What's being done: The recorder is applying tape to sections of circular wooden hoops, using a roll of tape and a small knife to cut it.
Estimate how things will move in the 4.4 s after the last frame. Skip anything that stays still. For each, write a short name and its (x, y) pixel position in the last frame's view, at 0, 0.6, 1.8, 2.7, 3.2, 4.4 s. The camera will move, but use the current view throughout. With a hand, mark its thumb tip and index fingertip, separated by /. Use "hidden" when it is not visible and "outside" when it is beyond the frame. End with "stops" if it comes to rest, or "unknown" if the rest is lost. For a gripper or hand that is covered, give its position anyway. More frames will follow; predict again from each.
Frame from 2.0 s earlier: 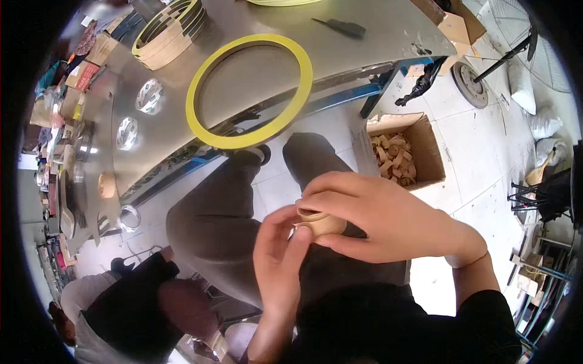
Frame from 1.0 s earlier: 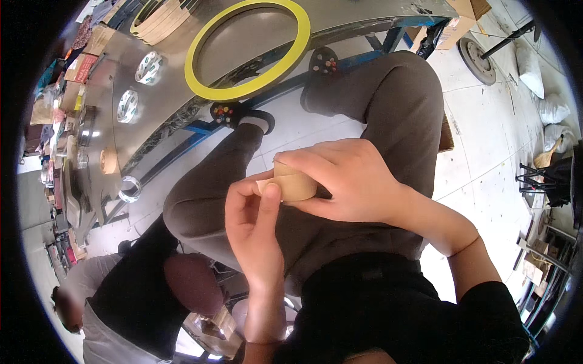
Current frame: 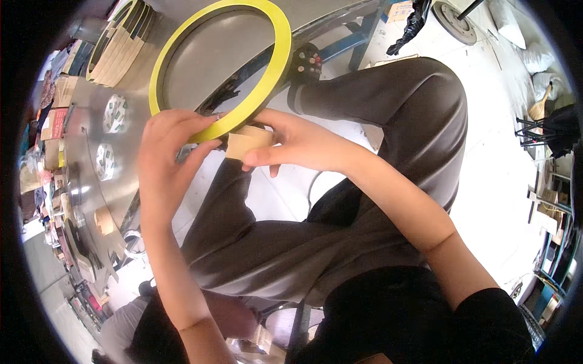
roll of brown paper tape: (250, 143) (273, 126) (260, 131) (263, 141) (277, 152) (300, 126)
yellow wooden hoop stack: (220, 69) (242, 62) (238, 63) (238, 65) (236, 68) (224, 71)
left hand: (210, 147)/(206, 120) (242, 137)/(233, 114) (222, 107)/(216, 104) (254, 140)/(251, 127) (254, 132)/(251, 119) (259, 135)/(254, 126)
right hand: (245, 161)/(234, 130) (269, 145)/(253, 109) (246, 148)/(268, 111) (255, 155)/(263, 127) (275, 169)/(274, 143) (269, 131)/(277, 107)

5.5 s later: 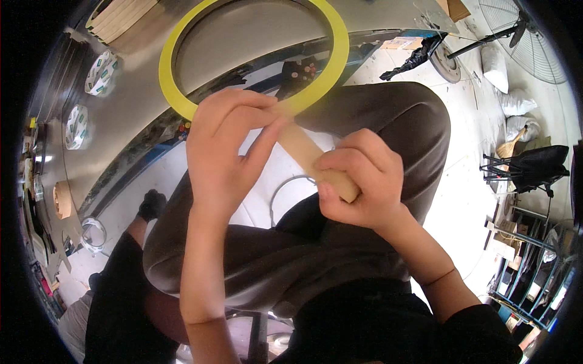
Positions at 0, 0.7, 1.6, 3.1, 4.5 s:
roll of brown paper tape: (337, 183) (293, 148) (356, 155) (332, 80) (290, 144)
yellow wooden hoop stack: (254, 55) (264, 54) (265, 55) (260, 55) (267, 56)
left hand: (275, 128)/(275, 115) (272, 130)/(273, 111) (272, 124)/(267, 109) (265, 130)/(267, 111) (265, 139)/(276, 121)
right hand: (324, 183)/(325, 163) (280, 153)/(290, 135) (340, 149)/(341, 132) (309, 55)/(321, 60) (272, 146)/(280, 129)

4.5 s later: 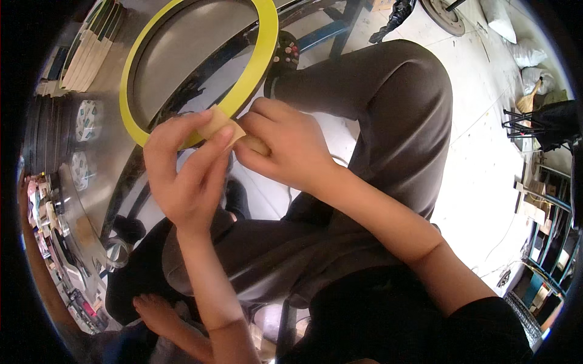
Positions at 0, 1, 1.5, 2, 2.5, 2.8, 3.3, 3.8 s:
roll of brown paper tape: (254, 144) (248, 145) (241, 146) (242, 146) (238, 141) (243, 146) (234, 138) (219, 134)
yellow wooden hoop stack: (200, 68) (204, 69) (204, 67) (203, 71) (201, 66) (200, 66) (203, 57) (204, 53)
left hand: (226, 147)/(224, 130) (206, 137)/(210, 120) (212, 137)/(211, 111) (204, 133)/(203, 112) (209, 139)/(204, 110) (218, 140)/(212, 107) (212, 144)/(216, 120) (212, 120)/(203, 101)
right hand: (241, 149)/(246, 129) (232, 157)/(243, 134) (228, 158)/(232, 131) (232, 148)/(230, 126) (232, 150)/(233, 133) (236, 152)/(238, 135) (229, 146)/(236, 133) (221, 145)/(228, 134)

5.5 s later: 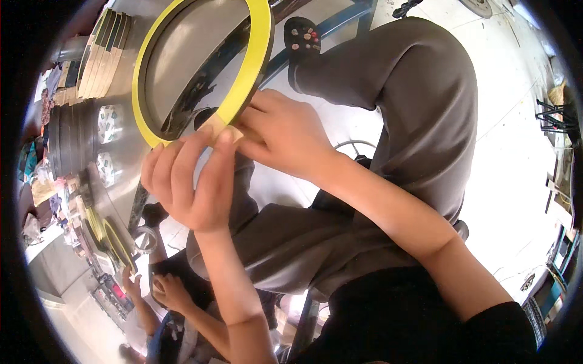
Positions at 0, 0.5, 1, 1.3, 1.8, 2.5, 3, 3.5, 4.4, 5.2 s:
roll of brown paper tape: (248, 136) (249, 135) (250, 136) (250, 136) (247, 133) (248, 136) (251, 136) (288, 165) (242, 119) (262, 91)
yellow wooden hoop stack: (202, 66) (203, 67) (203, 67) (204, 66) (204, 68) (202, 69) (203, 67) (202, 65) (184, 78) (185, 80)
left hand: (228, 142)/(225, 139) (228, 133)/(211, 137) (235, 139)/(211, 137) (227, 132)/(218, 128) (210, 144)/(205, 136) (226, 140)/(223, 135) (223, 133)/(211, 127) (224, 134)/(212, 126) (230, 141)/(220, 127) (230, 131)/(221, 128)
right hand: (235, 138)/(244, 126) (236, 138)/(249, 127) (237, 141)/(248, 126) (237, 139)/(248, 126) (231, 136)/(242, 122) (235, 139)/(246, 125) (239, 138)/(247, 125) (272, 166)/(276, 155) (203, 93)/(232, 86) (219, 45)/(244, 67)

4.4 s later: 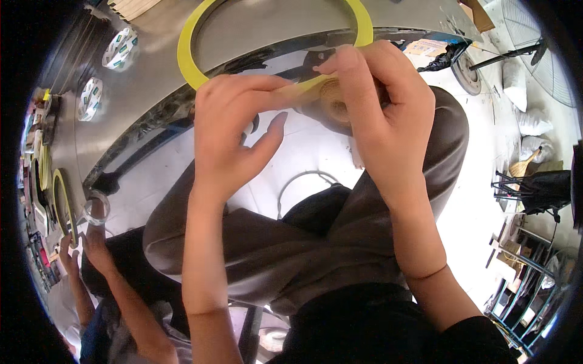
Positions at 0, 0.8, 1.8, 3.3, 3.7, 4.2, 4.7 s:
roll of brown paper tape: (341, 102) (354, 90) (323, 156) (350, 110) (317, 100) (345, 175) (327, 153)
left hand: (276, 120)/(287, 100) (280, 111)/(283, 103) (283, 115)/(284, 92) (276, 115)/(283, 98) (281, 115)/(284, 98) (282, 107)/(287, 94) (276, 116)/(283, 89)
right hand: (328, 62)/(340, 72) (358, 39)/(339, 64) (306, 155)/(317, 145) (310, 91)/(330, 83) (301, 79)/(316, 71) (329, 171)/(333, 155) (310, 149)/(323, 140)

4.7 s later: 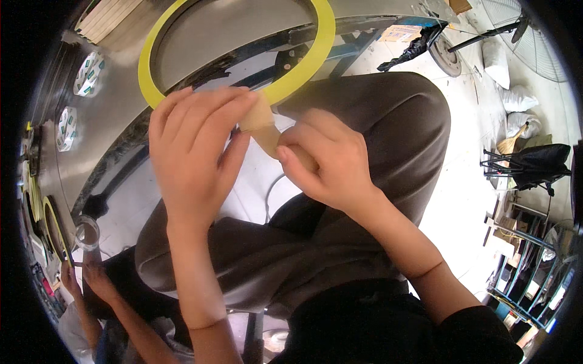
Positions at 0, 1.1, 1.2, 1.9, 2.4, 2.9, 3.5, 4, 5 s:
roll of brown paper tape: (299, 157) (265, 137) (265, 136) (261, 139) (263, 137) (295, 172) (297, 101) (253, 127) (224, 66)
yellow wooden hoop stack: (236, 47) (244, 42) (246, 41) (246, 42) (242, 45) (240, 44) (228, 47) (217, 49) (213, 55)
left hand: (241, 127)/(244, 98) (253, 113)/(248, 93) (253, 113)/(250, 93) (252, 115)/(249, 92) (242, 124)/(241, 110) (242, 122)/(241, 113) (252, 129)/(245, 114) (254, 124)/(250, 112) (259, 119)/(230, 89)
right hand: (280, 156)/(293, 145) (253, 138)/(263, 130) (252, 138)/(263, 129) (255, 138)/(261, 131) (251, 140)/(261, 128) (281, 171)/(289, 159) (260, 111)/(280, 75) (208, 152)/(269, 74) (183, 2)/(246, 51)

